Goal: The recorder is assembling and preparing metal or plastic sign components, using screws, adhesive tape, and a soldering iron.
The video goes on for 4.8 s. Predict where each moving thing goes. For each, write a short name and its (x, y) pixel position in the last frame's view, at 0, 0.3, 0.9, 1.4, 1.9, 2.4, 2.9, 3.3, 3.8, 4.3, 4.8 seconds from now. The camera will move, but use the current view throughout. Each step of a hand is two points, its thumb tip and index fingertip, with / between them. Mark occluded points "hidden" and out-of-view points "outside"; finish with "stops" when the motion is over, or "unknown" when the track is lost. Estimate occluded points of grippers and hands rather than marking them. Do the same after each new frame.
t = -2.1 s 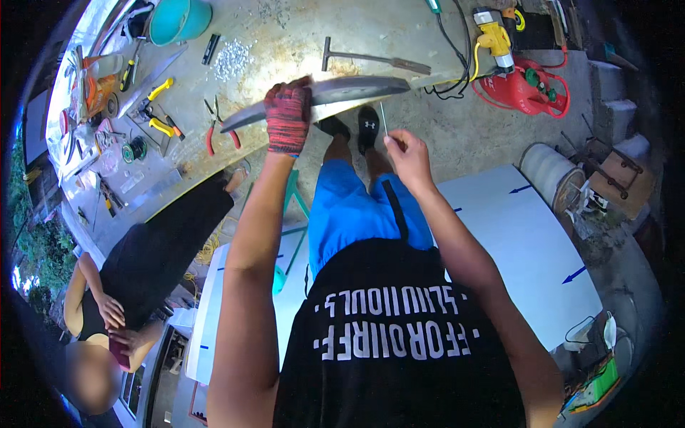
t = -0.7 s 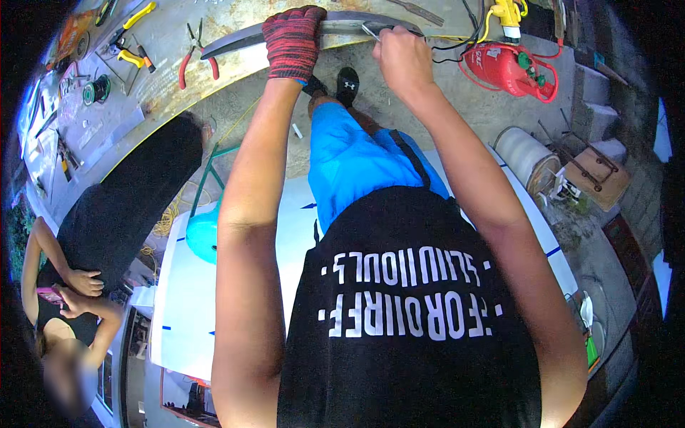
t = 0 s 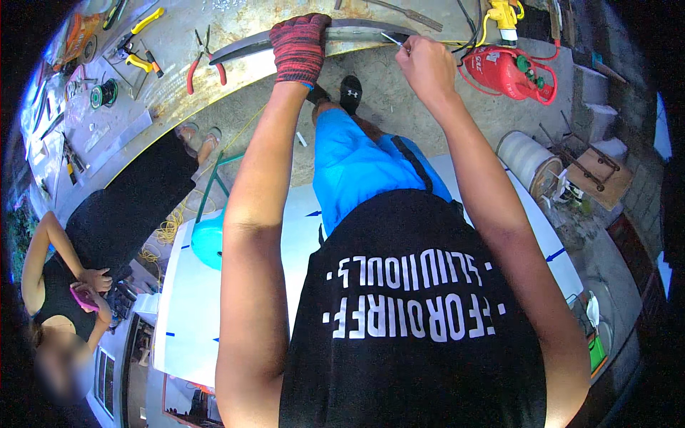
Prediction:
long silver metal strip: (323, 32) (322, 32) (325, 32) (325, 39) (324, 27) (322, 33) (320, 42) stops
long thin screw: (393, 41) (392, 47) (380, 50) (374, 60) (381, 42) (377, 53) (372, 59) (370, 59) (369, 59) (371, 61) (372, 55)
left hand: (319, 29)/(327, 19) (319, 35)/(326, 22) (329, 38)/(338, 21) (334, 50)/(344, 29) (333, 28)/(336, 14) (331, 44)/(340, 25) (345, 79)/(358, 62) (354, 80)/(364, 52) (350, 73)/(355, 46) (358, 79)/(361, 55) (351, 68)/(360, 48)
right hand: (404, 49)/(410, 49) (399, 57)/(401, 58) (378, 59)/(370, 63) (372, 65)/(362, 67) (379, 49)/(369, 51) (374, 62)/(362, 60) (369, 66)/(357, 65) (367, 65)/(358, 73) (368, 61)/(363, 67) (374, 62)/(367, 69) (371, 59)/(363, 64)

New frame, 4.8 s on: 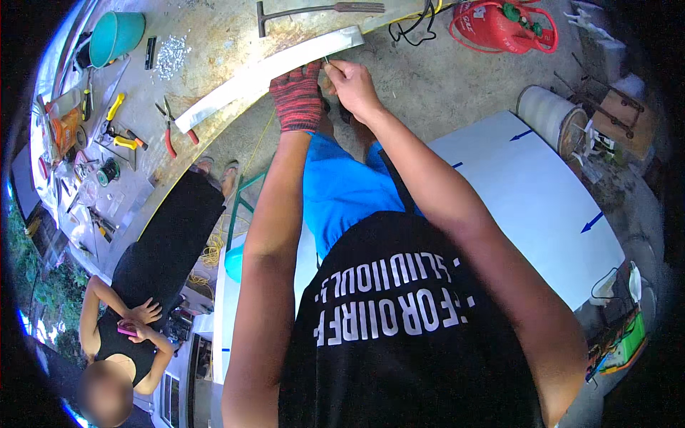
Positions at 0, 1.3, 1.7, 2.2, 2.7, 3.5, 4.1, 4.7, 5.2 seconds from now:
long thin screw: (326, 62) (328, 53) (328, 53) (326, 57) (325, 59) (333, 65) (338, 65) (344, 64) (350, 64)
left hand: (314, 80)/(316, 57) (313, 72)/(316, 47) (312, 70)/(316, 46) (308, 74)/(311, 49) (314, 78)/(311, 52) (315, 79)/(318, 56) (325, 82)/(325, 64) (333, 79)/(332, 60) (333, 74)/(336, 52)
right hand: (326, 67)/(322, 74) (326, 60)/(321, 63) (327, 61)/(325, 61) (327, 65)/(324, 59) (326, 68)/(323, 69) (336, 73)/(334, 66) (340, 72)/(336, 66) (345, 68)/(342, 65) (359, 60)/(363, 48)

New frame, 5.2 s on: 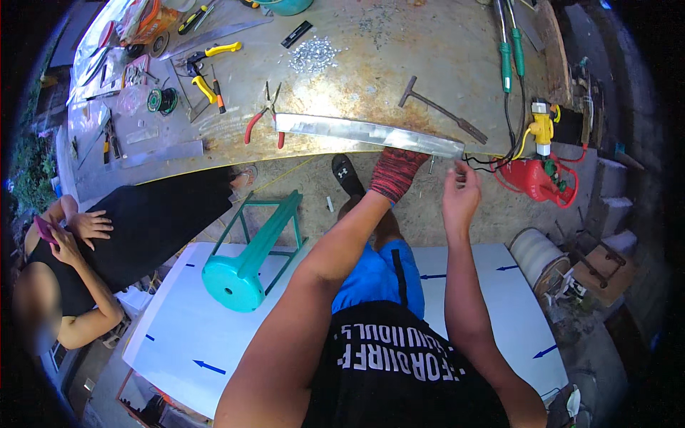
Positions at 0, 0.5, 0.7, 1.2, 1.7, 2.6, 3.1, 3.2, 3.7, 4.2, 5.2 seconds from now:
left hand: (414, 165)/(427, 149) (422, 159)/(421, 140) (427, 159)/(425, 143) (422, 170)/(434, 154) (419, 171)/(425, 160) (426, 163)/(436, 148) (422, 159)/(422, 141) (424, 161)/(425, 146) stops
right hand: (449, 170)/(455, 162) (356, 77)/(353, 69) (343, 61)/(341, 55) (445, 181)/(450, 174) (431, 170)/(425, 168) (455, 167)/(457, 159) (362, 85)/(356, 79) (354, 68)/(346, 62) (338, 53)/(324, 50) (335, 55)/(327, 52) (340, 58)/(342, 52)

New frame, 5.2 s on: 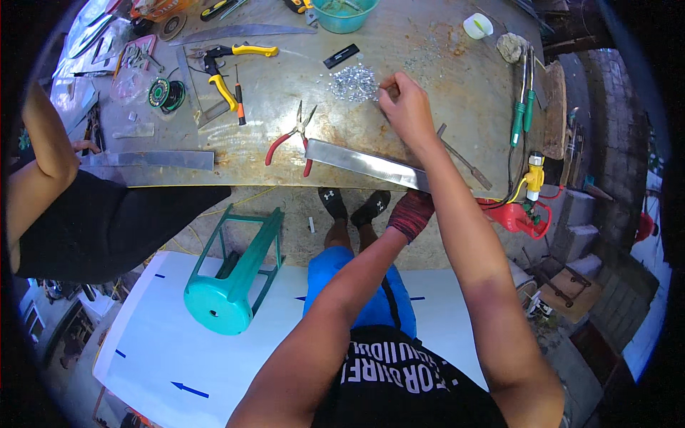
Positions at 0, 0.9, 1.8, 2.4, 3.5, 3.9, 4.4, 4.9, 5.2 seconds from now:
long silver metal strip: (394, 172) (385, 165) (398, 160) stops
left hand: (435, 201)/(432, 192) (421, 193)/(426, 180) (412, 190)/(429, 178) stops
right hand: (384, 94)/(387, 88) (459, 214)/(461, 212) (437, 194)/(436, 189) (440, 203)/(442, 199) (444, 187)/(447, 187) (445, 207)/(444, 203) (437, 207)/(441, 201) (437, 200)/(436, 198) (436, 196)/(433, 198)

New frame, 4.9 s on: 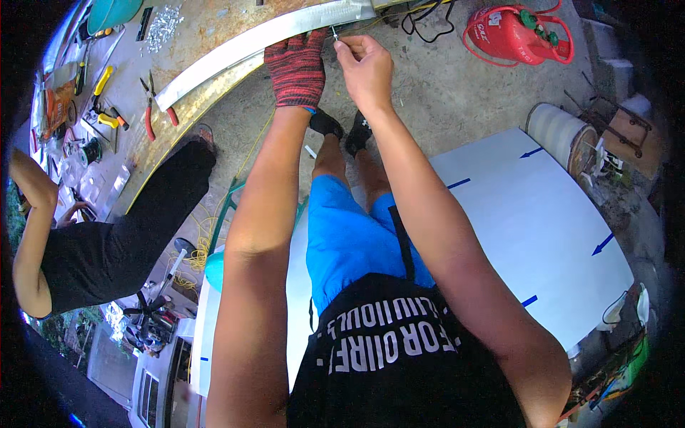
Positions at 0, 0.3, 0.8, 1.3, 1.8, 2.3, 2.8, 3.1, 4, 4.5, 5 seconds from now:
long thin screw: (335, 34) (335, 33) (334, 33) (334, 33) (334, 33) (336, 36) (334, 34) (332, 35) (335, 14) (334, 15) (339, 33)
left hand: (314, 51)/(323, 23) (312, 50)/(322, 25) (312, 50)/(322, 26) (313, 52)/(320, 25) (314, 51)/(320, 27) (311, 52)/(321, 23) (316, 51)/(320, 25) (310, 64)/(322, 39) (291, 12)/outside (291, 17)/(288, 6) (314, 70)/(325, 38)
right hand: (338, 43)/(342, 43) (335, 41)/(340, 45) (335, 41)/(340, 44) (339, 42)/(342, 43) (337, 43)/(339, 43) (343, 46)/(347, 29) (337, 43)/(340, 34) (333, 43)/(337, 39) (332, 27)/(340, 19) (327, 29)/(338, 27) (337, 40)/(340, 33)

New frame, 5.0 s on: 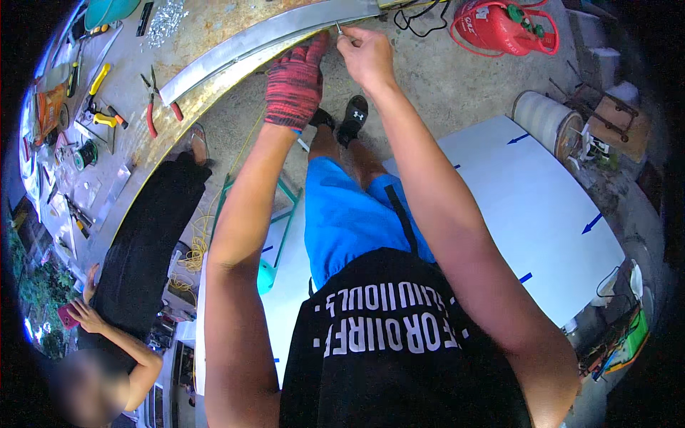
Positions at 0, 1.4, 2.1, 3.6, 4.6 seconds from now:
left hand: (316, 66)/(327, 35) (311, 50)/(317, 26) (308, 49)/(317, 24) (306, 51)/(315, 27) (307, 52)/(316, 29)
right hand: (339, 36)/(340, 29) (333, 41)/(335, 34) (357, 51)/(344, 22) (334, 43)/(334, 42) (331, 37)/(332, 41)

